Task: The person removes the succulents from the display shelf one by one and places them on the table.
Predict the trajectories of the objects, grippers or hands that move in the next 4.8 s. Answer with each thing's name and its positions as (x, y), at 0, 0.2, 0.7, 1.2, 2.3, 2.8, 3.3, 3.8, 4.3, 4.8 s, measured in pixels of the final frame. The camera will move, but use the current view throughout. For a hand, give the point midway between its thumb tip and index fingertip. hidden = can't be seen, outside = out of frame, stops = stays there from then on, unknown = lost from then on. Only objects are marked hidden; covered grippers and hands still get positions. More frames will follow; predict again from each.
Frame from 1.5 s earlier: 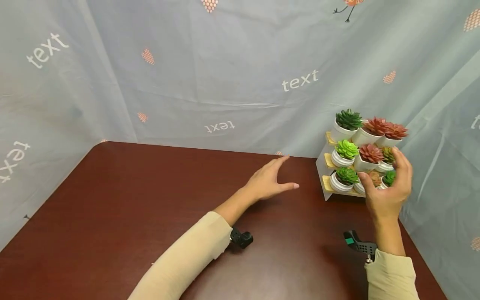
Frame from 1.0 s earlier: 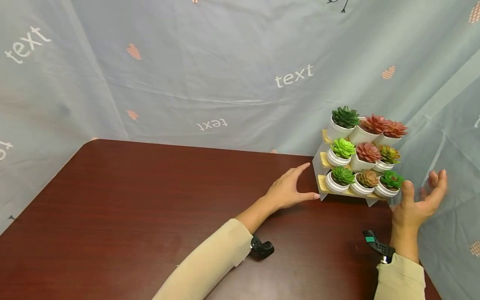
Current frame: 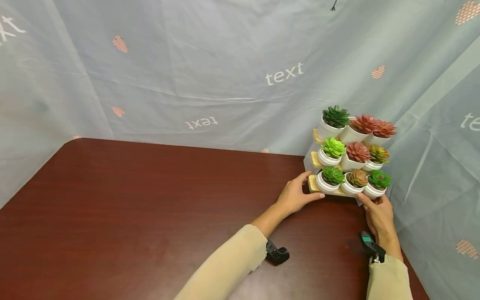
brown succulent in ribbed white pot: (355, 182) (355, 181) (357, 182) (356, 181) (355, 181) (352, 180) (349, 179) (346, 178) stops
spiky green succulent in ribbed white pot: (330, 178) (330, 179) (331, 179) (330, 178) (327, 178) (325, 178) (322, 176) stops

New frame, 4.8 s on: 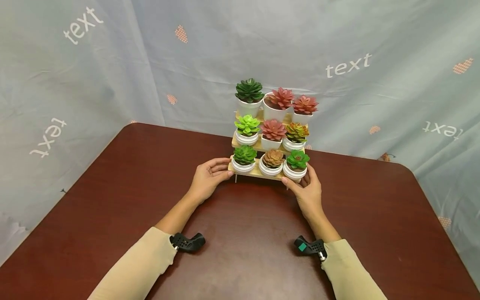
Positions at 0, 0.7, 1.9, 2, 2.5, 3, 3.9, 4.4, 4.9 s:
green succulent in ribbed white pot: (295, 164) (302, 166) (335, 157) (335, 156) (330, 156) stops
right hand: (280, 169) (283, 165) (321, 158) (321, 159) (317, 159) (316, 159) (320, 159) (319, 152) (297, 146)

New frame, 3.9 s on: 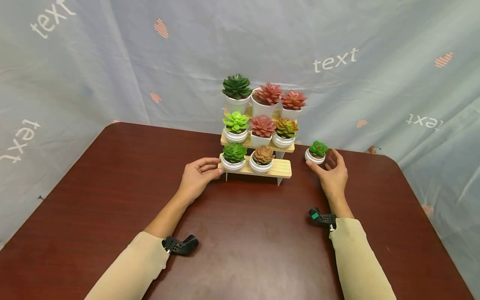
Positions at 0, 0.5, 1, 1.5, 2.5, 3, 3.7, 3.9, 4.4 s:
brown succulent in ribbed white pot: (262, 159) (262, 159) (262, 159) (262, 159) (261, 159) (262, 158) (272, 151) (280, 148) (309, 135)
right hand: (310, 155) (308, 148) (287, 142) (263, 152) (249, 159) (249, 159) (261, 151) (269, 147) (298, 136)

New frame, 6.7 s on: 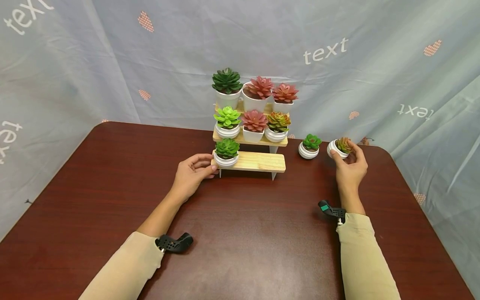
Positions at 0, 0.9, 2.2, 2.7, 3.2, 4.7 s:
brown succulent in ribbed white pot: (340, 148) (331, 152) stops
right hand: (329, 145) (319, 150) (322, 146) (328, 126) (300, 121) (219, 146)

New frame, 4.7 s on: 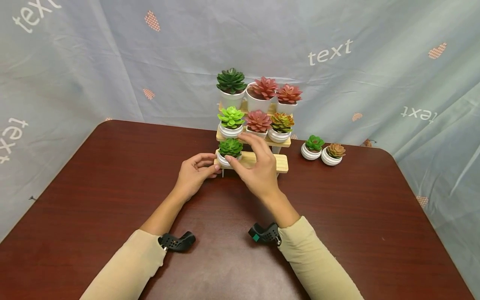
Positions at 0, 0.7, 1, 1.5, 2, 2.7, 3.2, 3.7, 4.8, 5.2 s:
spiky green succulent in ribbed white pot: (229, 152) (229, 153) (228, 152) (231, 152) (236, 142) (289, 127) (358, 119) (366, 127) (360, 151) (357, 154)
right hand: (223, 146) (216, 154) (217, 153) (219, 153) (225, 143) (277, 128) (342, 118) (352, 126) (347, 148) (344, 152)

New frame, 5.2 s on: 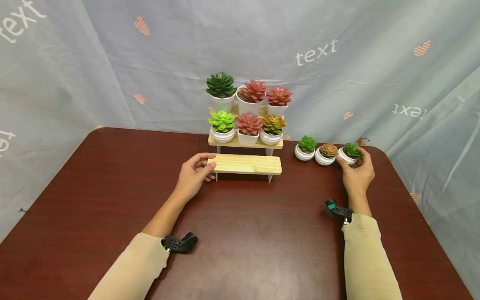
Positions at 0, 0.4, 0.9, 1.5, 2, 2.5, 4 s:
right hand: (337, 151) (335, 153) (335, 155) (335, 157) (347, 149) (343, 111) (266, 119)

